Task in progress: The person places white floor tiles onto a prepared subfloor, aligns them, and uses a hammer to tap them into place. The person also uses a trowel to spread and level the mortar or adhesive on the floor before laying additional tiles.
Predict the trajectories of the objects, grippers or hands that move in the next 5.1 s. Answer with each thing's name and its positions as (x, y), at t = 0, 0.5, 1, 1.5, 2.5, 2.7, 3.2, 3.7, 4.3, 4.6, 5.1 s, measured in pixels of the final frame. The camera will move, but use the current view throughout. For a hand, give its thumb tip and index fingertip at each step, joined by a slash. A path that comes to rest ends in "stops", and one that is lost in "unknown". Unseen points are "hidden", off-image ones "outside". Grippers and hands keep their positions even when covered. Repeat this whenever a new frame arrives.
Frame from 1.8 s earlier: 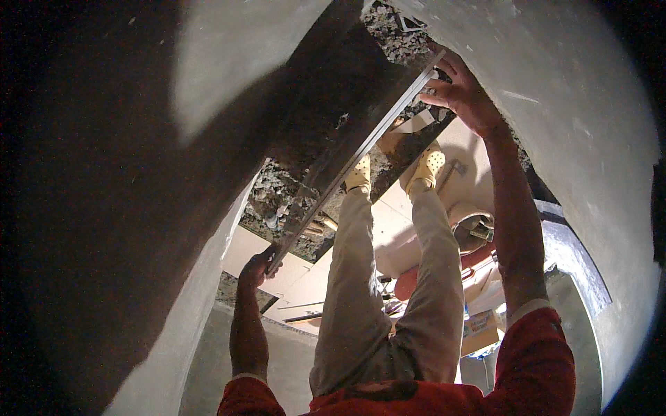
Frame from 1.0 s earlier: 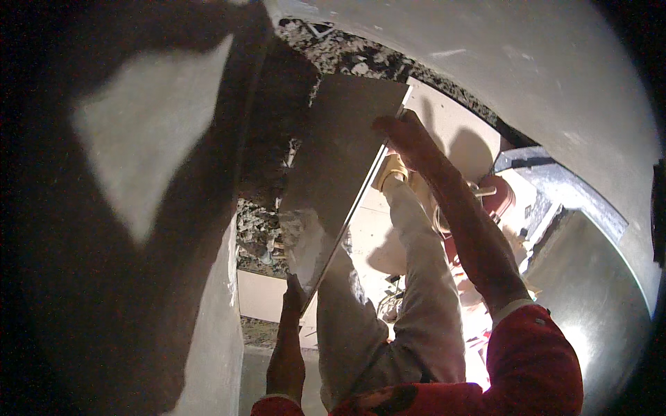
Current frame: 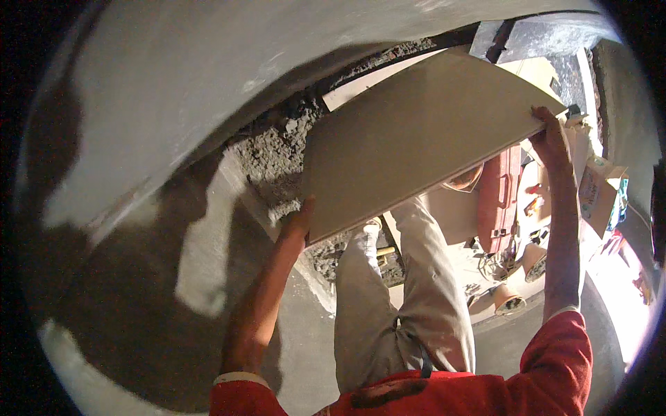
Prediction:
large white floor tile: (416, 135) (430, 109) (422, 107) (421, 105) (392, 65) (386, 63) (386, 55) (393, 52) (369, 49) stops
left hand: (310, 195)/(313, 212) (321, 153)/(316, 170) (330, 140)/(324, 162) (325, 139)/(321, 160) (296, 105)/(299, 118) (288, 99)/(295, 109) (270, 86)/(286, 84) (277, 81)/(291, 79) (377, 239)/(374, 231) (431, 319)/(426, 314) (454, 343)/(453, 345)
right hand: (533, 115)/(529, 113) (538, 95)/(533, 95) (530, 89)/(527, 89) (531, 83)/(525, 80) (514, 20)/(505, 25) (506, 12)/(506, 12) (499, 5)/(510, 1) (498, 6)/outside (509, 75)/(503, 55) (474, 172)/(474, 165) (396, 163)/(398, 152)

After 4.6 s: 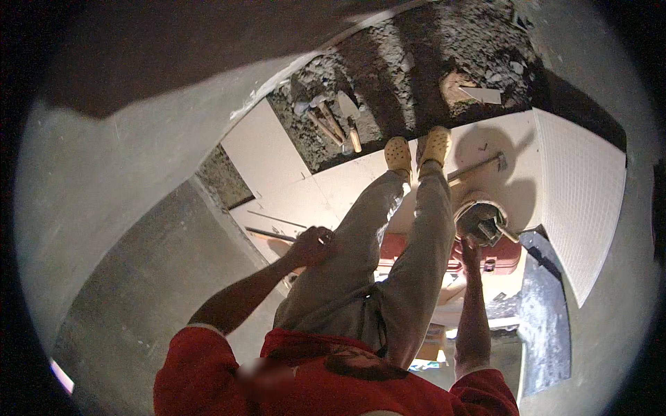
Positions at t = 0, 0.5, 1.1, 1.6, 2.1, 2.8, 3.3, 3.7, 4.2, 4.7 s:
rubber mallet: (316, 119) (316, 119) (316, 119) (316, 114) (318, 109) (289, 172) (295, 201) (299, 201) stops
short wooden-handled hammer: (328, 114) (328, 114) (328, 114) (325, 109) (325, 109) (296, 170) (301, 196) (304, 197) (311, 195) (313, 194)
wooden-handled trowel: (350, 114) (350, 114) (350, 114) (366, 100) (415, 67) (410, 78) hidden hidden hidden hidden
left hand: (338, 245)/(332, 232) (314, 283)/(307, 280) (312, 155)/(311, 155) (344, 124)/(333, 125) (344, 119)/(330, 118) (322, 184)/(314, 184) (327, 203)/(323, 209) (331, 205)/(328, 210) (333, 207)/(330, 213) (329, 209)/(327, 218)
right hand: (468, 239)/(466, 235) (488, 173)/(491, 172) (374, 135)/(385, 130) (379, 115)/(383, 109) (421, 74)/(425, 80) (405, 73)/(407, 68) (310, 87)/(299, 80) (323, 72)/(309, 71) (349, 53)/(339, 45) (368, 52)/(360, 40)

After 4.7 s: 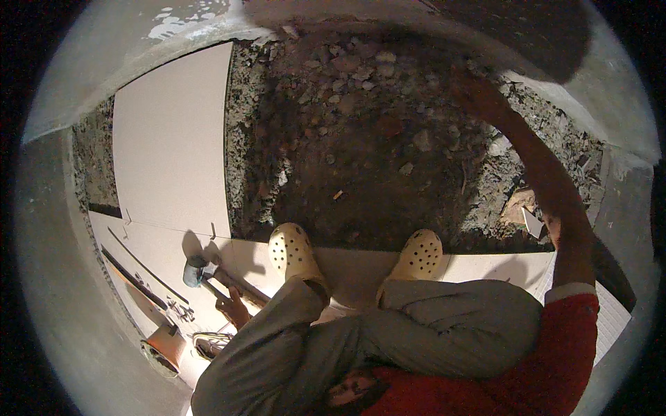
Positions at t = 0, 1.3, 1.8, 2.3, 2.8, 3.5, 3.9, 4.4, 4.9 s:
wooden-handled trowel: hidden hidden hidden (438, 147) (437, 134) (470, 140) (474, 149) stops
handful of rubble stones: hidden hidden hidden hidden hidden (378, 85) (388, 127) (353, 149) (326, 149)
left hand: (233, 290)/(224, 298) (214, 292)/(194, 294) (231, 223)/(227, 198) (372, 100)/(360, 65) (377, 102)/(365, 68) (382, 107)/(373, 86) (396, 141)/(376, 107) (364, 162)/(349, 128) (351, 151)/(328, 135)
right hand: (456, 91)/(454, 70) (410, 75)/(405, 52) (450, 127)/(452, 103) (424, 187)/(428, 176) (423, 167)/(432, 159) (449, 177)/(461, 167) (420, 142)/(427, 122) (360, 92)/(359, 73) (342, 99)/(340, 79)

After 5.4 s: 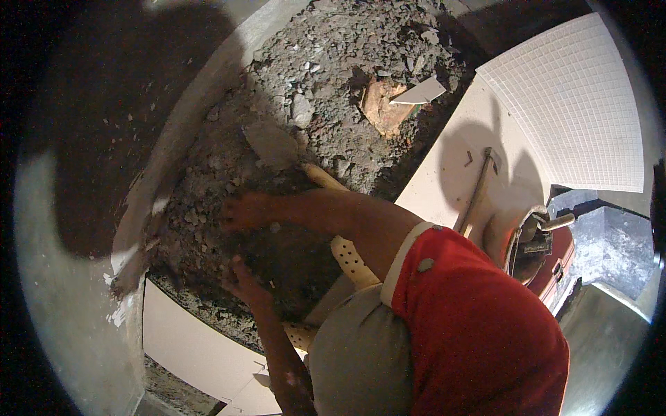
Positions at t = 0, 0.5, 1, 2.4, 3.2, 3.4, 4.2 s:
wooden-handled trowel: (283, 151) (283, 151) (283, 151) (283, 151) (265, 133) (289, 88) (344, 131)
handful of rubble stones: (231, 272) (243, 246) (296, 176) hidden hidden hidden hidden
left hand: (236, 259)/(229, 266) (258, 238)/(227, 240) (305, 194)/(278, 183) (325, 202)/(305, 192) (291, 224)/(275, 217) (282, 230)/(266, 226) (276, 206)/(267, 198)
right hand: (241, 226)/(224, 225) (257, 239)/(245, 216) (317, 155)/(296, 166) (385, 64)/(381, 53) (273, 149)/(269, 137) (307, 112)/(301, 109) (365, 151)/(362, 143)

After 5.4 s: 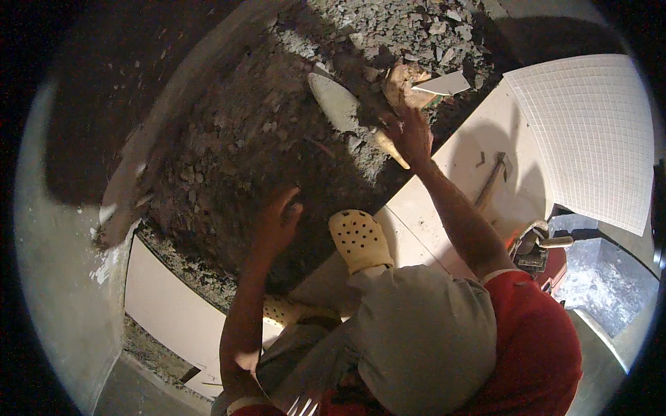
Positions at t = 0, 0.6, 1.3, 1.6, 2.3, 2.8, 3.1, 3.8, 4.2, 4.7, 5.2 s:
white tile shard: (444, 84) (444, 84) (444, 84) (444, 84) (444, 84) (444, 84) (439, 85) (484, 103) (445, 70) stops
flat orange-brown rubble slab: (406, 88) (428, 74) (442, 79) (442, 80) (455, 34) (409, 109) stops
left hand: (301, 206)/(296, 188) (299, 211)/(295, 195) (293, 211)/(290, 196) (294, 214)/(289, 199) (295, 216)/(288, 202) (296, 217)/(289, 203) (298, 216)/(292, 202) (296, 214)/(289, 199) (296, 210)/(289, 195) (300, 212)/(295, 199) (288, 202)/(284, 187)
right hand: (383, 123)/(397, 110) (433, 74)/(434, 74) (447, 78)/(449, 82) (452, 83)/(451, 85) (470, 44)/(463, 40) (434, 84)/(430, 74) (445, 83)/(466, 92) (494, 99)/(491, 103) (429, 88)/(438, 80) (432, 92)/(446, 83) (477, 176)/(487, 180)

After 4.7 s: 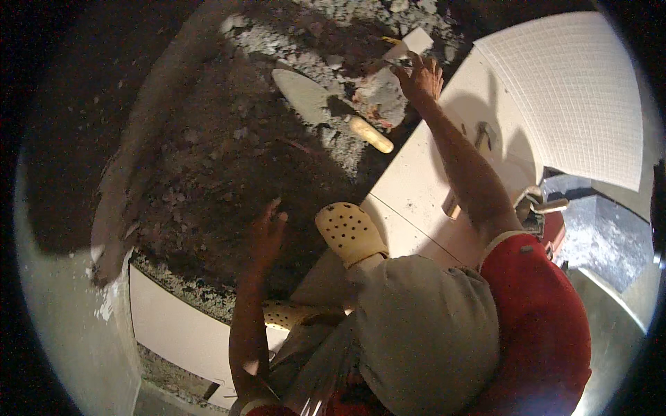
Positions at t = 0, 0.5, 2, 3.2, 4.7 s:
long-handled chipping hammer: (467, 172) (470, 163) (407, 86) (426, 48) (184, 191)
left hand: (285, 214)/(279, 201) (271, 206)/(265, 191) (266, 206)/(257, 189) (262, 208)/(256, 193) (206, 282)/(196, 261)
right hand: (402, 71)/(415, 59) (460, 149)/(471, 151) (392, 89)/(397, 92) (417, 56)/(418, 56) (359, 73)/(356, 74)

